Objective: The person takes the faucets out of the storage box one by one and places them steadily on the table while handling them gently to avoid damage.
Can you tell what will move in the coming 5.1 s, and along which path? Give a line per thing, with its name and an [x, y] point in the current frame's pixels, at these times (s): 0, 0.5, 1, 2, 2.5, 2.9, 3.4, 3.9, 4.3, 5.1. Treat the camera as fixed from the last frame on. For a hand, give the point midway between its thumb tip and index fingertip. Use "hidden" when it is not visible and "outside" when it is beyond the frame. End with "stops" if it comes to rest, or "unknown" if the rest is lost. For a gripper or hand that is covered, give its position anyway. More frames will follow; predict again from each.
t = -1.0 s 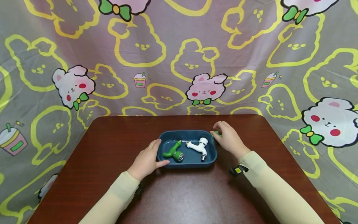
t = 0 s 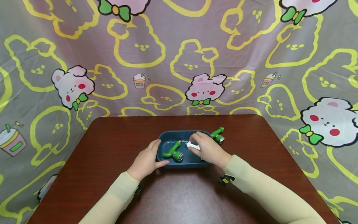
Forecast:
green plastic faucet: [173, 153] [173, 153] [173, 153] [174, 152] [174, 152] [174, 152] [175, 152] [175, 151] [175, 150] [177, 145]
right hand: [188, 146] [180, 154] [177, 156] [176, 157] [177, 156] [176, 157] [177, 157] [178, 154] [177, 152] [179, 147]

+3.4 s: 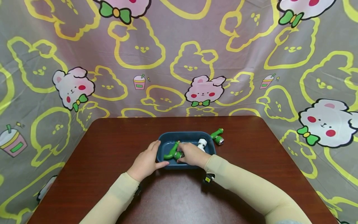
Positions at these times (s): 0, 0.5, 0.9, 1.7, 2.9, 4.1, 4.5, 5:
green plastic faucet: [175, 152] [175, 152] [175, 151] [177, 146] [190, 136] [213, 130] [220, 130] [225, 134]
right hand: [177, 157] [178, 155] [177, 153] [179, 148] [193, 138] [218, 132] [225, 132] [231, 136]

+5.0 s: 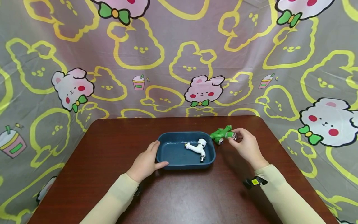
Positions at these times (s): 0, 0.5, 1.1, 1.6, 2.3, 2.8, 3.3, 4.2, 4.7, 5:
green plastic faucet: [224, 134] [226, 139] [226, 144] [226, 146] [225, 148] [225, 150] [225, 149] stops
right hand: [231, 136] [232, 141] [231, 146] [230, 148] [229, 150] [229, 153] [229, 154] [229, 152] [231, 144] [226, 142]

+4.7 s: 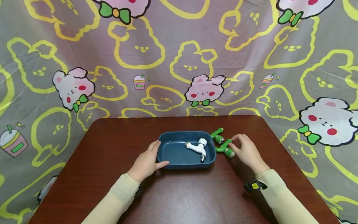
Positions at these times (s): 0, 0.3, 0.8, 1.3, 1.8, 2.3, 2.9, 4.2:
right hand: [231, 143] [227, 142] [220, 138] [210, 137] [201, 140] [200, 144] stops

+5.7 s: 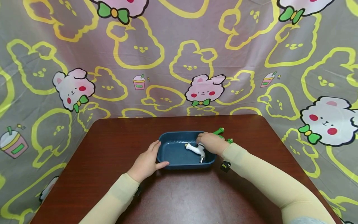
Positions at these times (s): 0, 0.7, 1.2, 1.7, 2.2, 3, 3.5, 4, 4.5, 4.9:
white plastic faucet: [198, 150] [197, 150] [197, 151] [196, 151] [196, 151] [196, 151] [195, 148] [196, 145] [199, 139] [203, 135]
right hand: [199, 146] [199, 145] [199, 148] [197, 150] [197, 149] [198, 149] [197, 146] [199, 144] [202, 139] [207, 137]

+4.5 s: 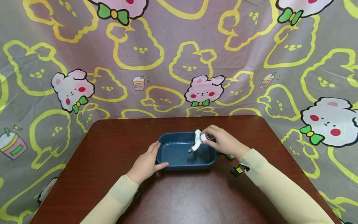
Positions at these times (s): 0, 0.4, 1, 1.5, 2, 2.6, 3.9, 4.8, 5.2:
white plastic faucet: [199, 140] [203, 136] [210, 134] [221, 132] [231, 129] [236, 130] [238, 132] stops
right hand: [202, 140] [206, 137] [215, 135] [227, 133] [237, 130] [241, 131] [242, 133] stops

